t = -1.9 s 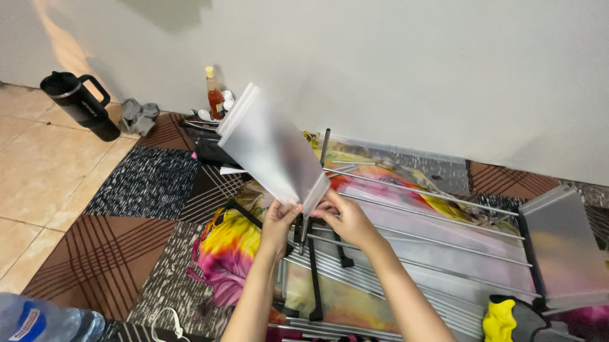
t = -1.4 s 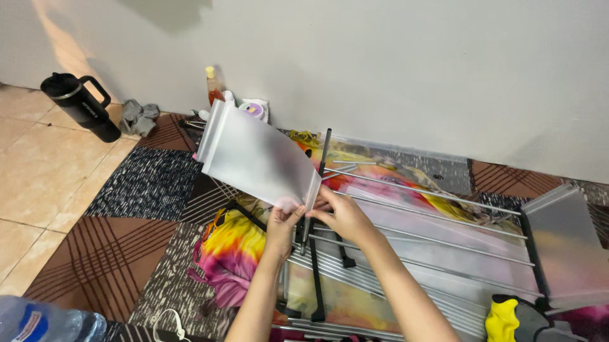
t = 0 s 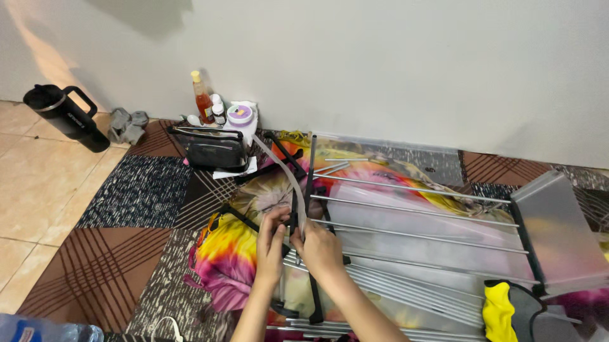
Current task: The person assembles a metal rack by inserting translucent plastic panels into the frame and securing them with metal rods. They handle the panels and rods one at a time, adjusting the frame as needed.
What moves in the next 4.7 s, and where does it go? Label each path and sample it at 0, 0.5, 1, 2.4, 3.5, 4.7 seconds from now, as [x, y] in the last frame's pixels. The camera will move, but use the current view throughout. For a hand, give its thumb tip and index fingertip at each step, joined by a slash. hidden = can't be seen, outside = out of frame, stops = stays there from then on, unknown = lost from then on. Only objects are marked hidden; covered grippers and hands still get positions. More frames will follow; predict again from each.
translucent plastic panel: [290, 181] [303, 186] [293, 189] [312, 197] [322, 207] [305, 186]
metal rack frame with rods and black ends: [414, 225] [417, 225] [420, 229] [435, 229] [434, 230] [445, 227]
left hand: [284, 227]/[286, 211] [306, 237]/[299, 226] [304, 236]/[296, 226] [302, 231]/[299, 235] [299, 256]/[295, 245] [301, 247]/[296, 245]
right hand: [294, 236]/[304, 232] [303, 239]/[302, 250] [303, 255]/[307, 241] [319, 254]/[319, 250] [318, 239]/[316, 236] [303, 223]/[303, 216]

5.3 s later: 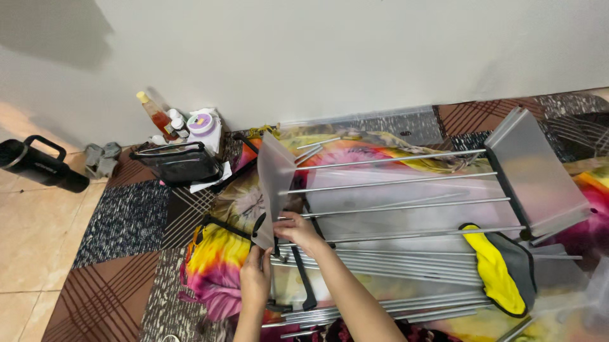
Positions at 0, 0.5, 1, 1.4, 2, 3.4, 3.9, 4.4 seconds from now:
translucent plastic panel: [274, 185] [253, 199] [272, 197] [265, 198] [266, 200] [222, 298] [308, 283] [320, 250]
left hand: [269, 249]/[264, 252] [277, 250]/[269, 245] [278, 243]/[275, 244] [287, 260]/[269, 245] [271, 263]/[274, 248] [269, 268]/[268, 261] [304, 281]/[287, 257] [291, 276]/[281, 254]
right hand: [280, 228]/[281, 214] [294, 222]/[289, 213] [317, 230]/[322, 238] [315, 229]/[321, 237] [315, 229]/[324, 243] [314, 229]/[324, 244] [312, 230]/[320, 241] [353, 219]/[339, 223]

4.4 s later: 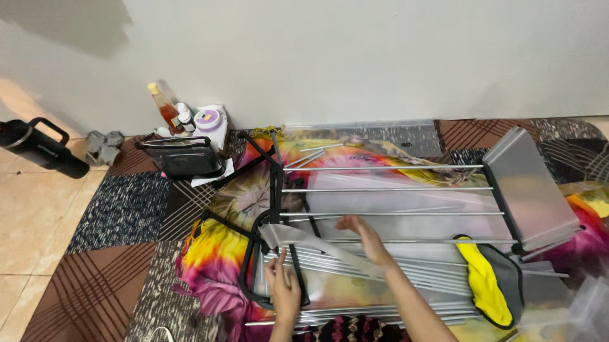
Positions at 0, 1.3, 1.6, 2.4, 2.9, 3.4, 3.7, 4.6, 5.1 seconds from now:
translucent plastic panel: [319, 249] [317, 217] [316, 217] [318, 206] [316, 199] [299, 196] [299, 180] [288, 185] [285, 181]
left hand: [291, 271]/[283, 249] [277, 243]/[270, 242] [271, 240]/[264, 231] [271, 225]/[264, 227] [295, 286]/[255, 261] [285, 250]/[266, 233] [282, 243]/[279, 239] [287, 249]/[279, 240] [284, 253]/[278, 240]
right hand: [355, 220]/[341, 224] [364, 223]/[371, 226] [360, 231]/[364, 242] [362, 229]/[366, 241] [366, 225]/[369, 221] [304, 228]/[305, 220] [301, 216]/[305, 212] [301, 230]/[304, 226] [270, 245]/[283, 236]

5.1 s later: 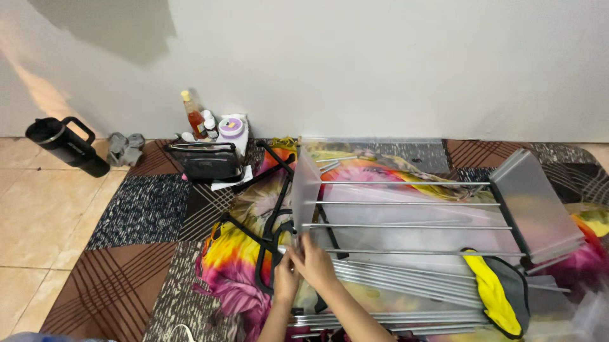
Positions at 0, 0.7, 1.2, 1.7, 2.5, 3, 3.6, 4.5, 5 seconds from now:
translucent plastic panel: [304, 190] [300, 197] [298, 198] [304, 203] [339, 206] [396, 253] [397, 243] [413, 240] [419, 237]
metal rack frame with rods and black ends: [404, 216] [407, 218] [410, 221] [415, 222] [439, 206] [472, 220] [470, 216] [465, 219] [459, 217]
left hand: [300, 261]/[294, 247] [299, 259]/[294, 248] [303, 258]/[289, 246] [301, 254]/[298, 251] [354, 269]/[346, 267] [362, 271]/[363, 266] [355, 233]/[356, 223] [377, 254]/[383, 256] [404, 269]/[406, 280]
right hand: [290, 250]/[302, 242] [301, 258]/[311, 240] [331, 261]/[323, 247] [328, 262]/[321, 247] [372, 256]/[372, 253] [433, 241]/[425, 243] [378, 191]/[373, 181] [443, 246]/[433, 245] [411, 292]/[426, 277]

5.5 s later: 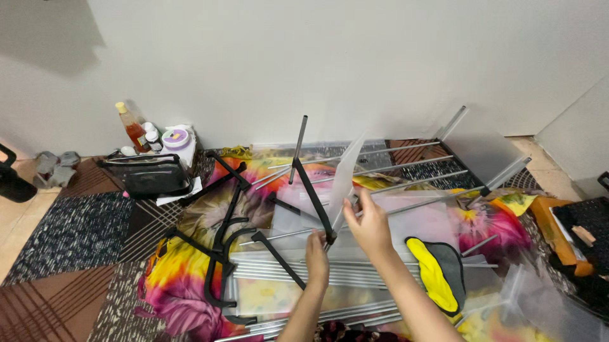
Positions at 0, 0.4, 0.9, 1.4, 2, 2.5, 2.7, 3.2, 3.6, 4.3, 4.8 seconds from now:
translucent plastic panel: [346, 183] [353, 178] [353, 181] [345, 197] [355, 221] [350, 208] [348, 209] [337, 201] [326, 195] [352, 218] [355, 221]
metal rack frame with rods and black ends: [392, 180] [398, 177] [399, 177] [407, 184] [406, 192] [401, 190] [397, 191] [397, 191] [396, 194] [406, 195] [407, 195]
left hand: [314, 232]/[326, 234] [337, 224]/[345, 225] [342, 231]/[343, 221] [341, 251]/[334, 244] [344, 266]/[337, 260] [340, 256]/[340, 257] [337, 254]/[335, 257] [335, 253]/[335, 255] [336, 254]/[335, 254] [348, 269]/[344, 268] [348, 268]/[344, 267]
right hand: [344, 204]/[354, 201] [356, 208]/[365, 213] [367, 204]/[375, 211] [384, 198]/[387, 188] [348, 160]/[347, 156] [377, 202]/[384, 193] [353, 262]/[362, 241] [343, 228]/[354, 236] [340, 236]/[349, 226] [325, 153]/[329, 149] [340, 147]/[343, 145]

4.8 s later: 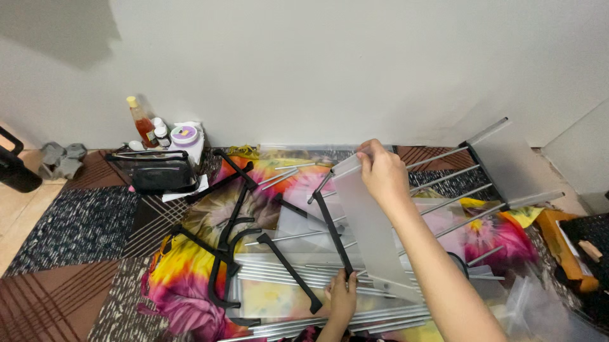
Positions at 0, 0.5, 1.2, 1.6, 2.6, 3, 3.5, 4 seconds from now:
translucent plastic panel: [371, 226] [369, 227] [366, 225] [351, 210] [396, 250] [399, 251] [399, 250] [395, 254]
metal rack frame with rods and black ends: [417, 203] [417, 204] [414, 202] [409, 203] [399, 213] [402, 215] stops
left hand: [355, 274]/[351, 273] [355, 274]/[351, 271] [355, 274]/[348, 271] [305, 229]/[302, 214] [330, 191]/[329, 183] [335, 193]/[334, 184] [332, 195]/[336, 188] [335, 200]/[338, 192]
right hand: [360, 152]/[363, 149] [355, 152]/[357, 150] [349, 149]/[351, 148] [343, 151]/[345, 149] [409, 171]/[403, 166] [408, 172]/[403, 167] [403, 166]/[396, 164] [387, 173]/[378, 172]

